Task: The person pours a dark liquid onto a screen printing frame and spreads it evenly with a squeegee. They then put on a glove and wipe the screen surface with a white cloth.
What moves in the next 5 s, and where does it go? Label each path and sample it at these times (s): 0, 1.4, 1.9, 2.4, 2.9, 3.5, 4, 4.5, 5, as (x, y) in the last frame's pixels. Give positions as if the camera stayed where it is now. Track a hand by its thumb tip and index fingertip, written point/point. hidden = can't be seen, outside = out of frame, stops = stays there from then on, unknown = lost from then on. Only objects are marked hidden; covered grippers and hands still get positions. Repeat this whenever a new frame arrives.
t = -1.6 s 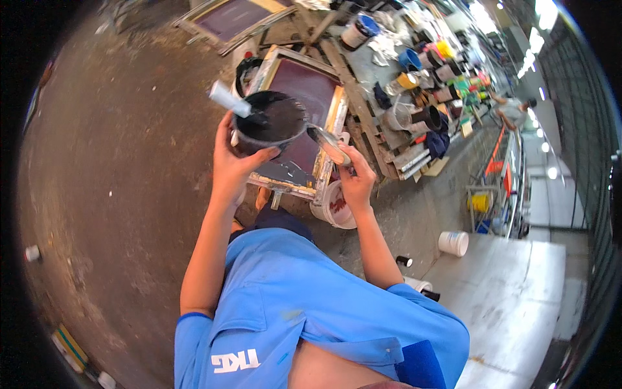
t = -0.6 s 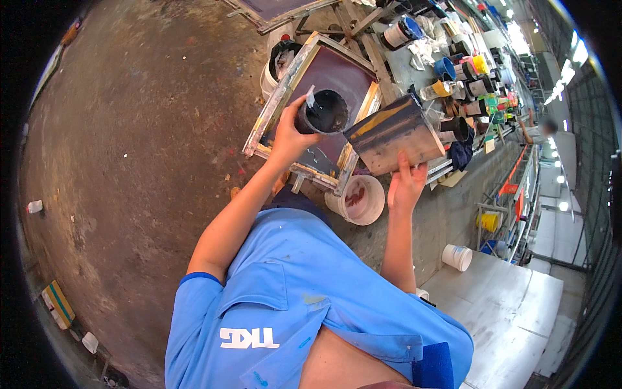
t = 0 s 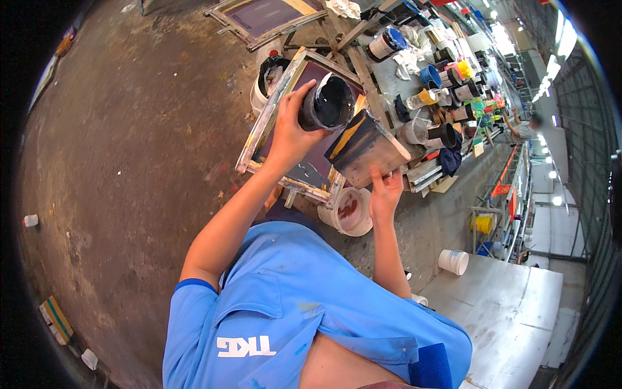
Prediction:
black ink cup with white spatula: (328, 104) (340, 123) (329, 132) (315, 123) (339, 112) (361, 118) (318, 105) (337, 119) (299, 114)
wooden squeegee: (366, 150) (365, 163) (368, 158) (398, 140) (388, 149) (397, 159) (391, 143) (380, 146) (398, 138)
left hand: (330, 131)/(314, 82) (341, 145)/(332, 102) (334, 156)/(312, 112) (326, 143)/(300, 106) (348, 134)/(330, 94) (368, 160)/(341, 93) (330, 130)/(296, 87) (345, 146)/(323, 96) (306, 139)/(286, 105)
right hand: (371, 167)/(384, 153) (374, 162)/(365, 164) (376, 156)/(367, 151) (384, 156)/(404, 147) (382, 157)/(390, 149) (375, 153)/(387, 144) (378, 158)/(393, 147) (381, 160)/(388, 147) (393, 156)/(413, 143)

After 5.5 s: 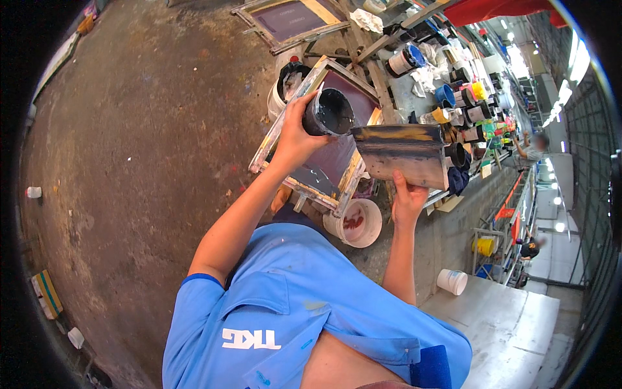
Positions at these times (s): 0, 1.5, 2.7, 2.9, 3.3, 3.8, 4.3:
black ink cup with white spatula: (328, 114) (304, 108) (294, 115) (251, 116) (223, 132) (230, 135) (233, 134)
wooden squeegee: (401, 155) (369, 167) (360, 171) (364, 153) (319, 130) (309, 170) (309, 196)
left hand: (334, 139)/(316, 93) (309, 131)/(295, 96) (302, 143)/(272, 101) (263, 141)/(230, 108) (238, 153)/(206, 129) (244, 155)/(215, 131) (245, 155)/(217, 129)
right hand: (395, 174)/(414, 159) (377, 166)/(359, 158) (368, 169)/(361, 163) (370, 157)/(368, 154) (327, 136)/(324, 125) (319, 180)/(311, 168) (310, 211)/(305, 197)

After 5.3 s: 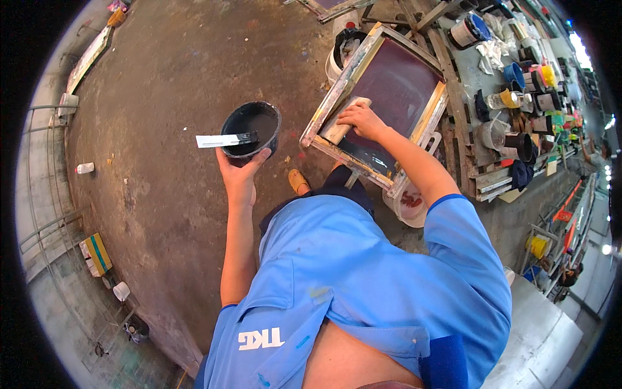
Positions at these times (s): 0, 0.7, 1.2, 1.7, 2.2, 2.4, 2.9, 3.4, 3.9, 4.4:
black ink cup with white spatula: (250, 132) (299, 129) (309, 143) (309, 147) (340, 143) (372, 140) (408, 104) (403, 82) (384, 78) (378, 104)
wooden squeegee: (346, 121) (379, 155) (374, 143) (367, 146) (389, 131) (422, 122) (469, 126) (477, 112) (467, 127) (467, 120)
left hand: (267, 152)/(235, 132) (307, 153)/(286, 125) (315, 163)/(296, 134) (315, 169)/(297, 140) (336, 160)/(328, 126) (366, 159)/(364, 122) (416, 124)/(406, 85) (421, 110)/(402, 58) (396, 111)/(368, 48) (380, 131)/(364, 84)
right hand: (354, 126)/(339, 123) (390, 162)/(383, 150) (374, 140)/(377, 128) (367, 141)/(366, 133) (399, 128)/(394, 118) (432, 132)/(441, 117) (466, 148)/(490, 144) (468, 140)/(482, 131) (462, 143)/(474, 136) (471, 148)/(491, 133)

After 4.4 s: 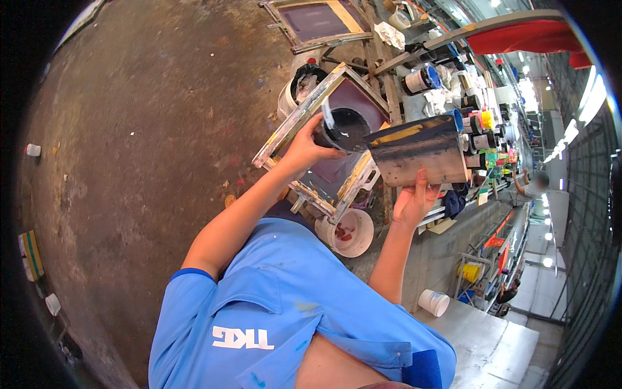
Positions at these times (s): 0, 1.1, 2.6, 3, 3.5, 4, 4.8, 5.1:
black ink cup with white spatula: (342, 132) (360, 105) (368, 115) (349, 127) (356, 115) (380, 139) (288, 122) (279, 126)
wooden squeegee: (417, 151) (397, 154) (409, 164) (420, 148) (402, 159) (418, 168) (348, 146) (344, 143)
left hand: (342, 155)/(333, 113) (359, 134)/(355, 82) (378, 146)/(359, 92) (351, 148)/(339, 106) (362, 133)/(352, 101) (384, 162)/(380, 113) (284, 152)/(268, 112) (276, 157)/(258, 119)
right hand: (420, 172)/(436, 162) (398, 173)/(414, 161) (402, 181)/(416, 175) (412, 167)/(427, 164) (393, 168)/(403, 160) (402, 169)/(417, 158) (358, 155)/(358, 145) (348, 152)/(346, 140)

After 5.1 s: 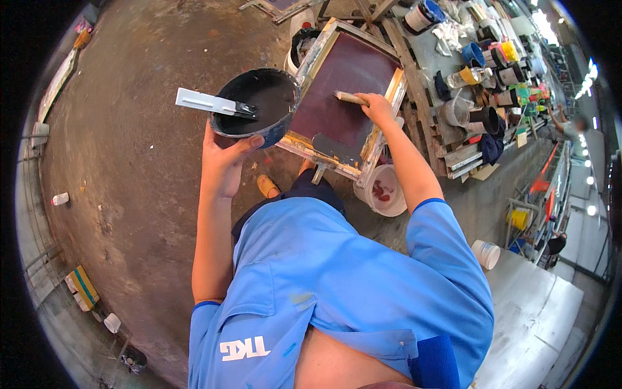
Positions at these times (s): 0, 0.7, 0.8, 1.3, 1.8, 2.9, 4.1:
black ink cup with white spatula: (255, 108) (256, 106) (252, 108) (248, 110) (249, 110) (236, 119) (263, 111)
wooden squeegee: (354, 99) (331, 164) (330, 164) (350, 91) (328, 155) (317, 108) (353, 150)
left hand: (258, 142)/(233, 107) (254, 138)/(235, 106) (251, 139)/(231, 109) (248, 143)/(225, 114) (251, 140)/(229, 113) (244, 146)/(218, 123) (269, 141)/(247, 111)
right hand: (361, 108)/(355, 96) (330, 181)/(328, 163) (332, 183)/(328, 165) (353, 103)/(351, 91) (329, 172)/(325, 155) (322, 115)/(310, 110) (356, 158)/(347, 147)

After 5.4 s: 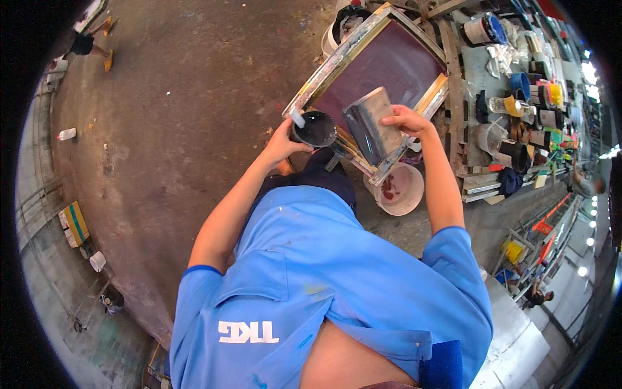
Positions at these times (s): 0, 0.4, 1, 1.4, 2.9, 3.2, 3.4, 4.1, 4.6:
black ink cup with white spatula: (313, 130) (392, 106) (424, 72) (400, 63) (373, 69) (382, 68) (400, 58) (400, 52) (393, 87)
wooden squeegee: (374, 125) (472, 120) (481, 128) (478, 120) (489, 120) (477, 120) (470, 125) (471, 126) (470, 137)
left hand: (314, 150)/(306, 116) (389, 129)/(386, 86) (431, 96)/(413, 43) (419, 92)/(393, 30) (379, 108)/(361, 41) (390, 108)/(374, 37) (407, 101)/(390, 24) (408, 99)/(377, 23) (400, 112)/(384, 59)
right hand: (384, 122)/(376, 116) (464, 146)/(485, 131) (468, 142)/(487, 133) (466, 136)/(482, 123) (492, 150)/(516, 135) (481, 150)/(503, 135) (470, 152)/(493, 136) (466, 149)/(488, 140) (455, 152)/(476, 143)

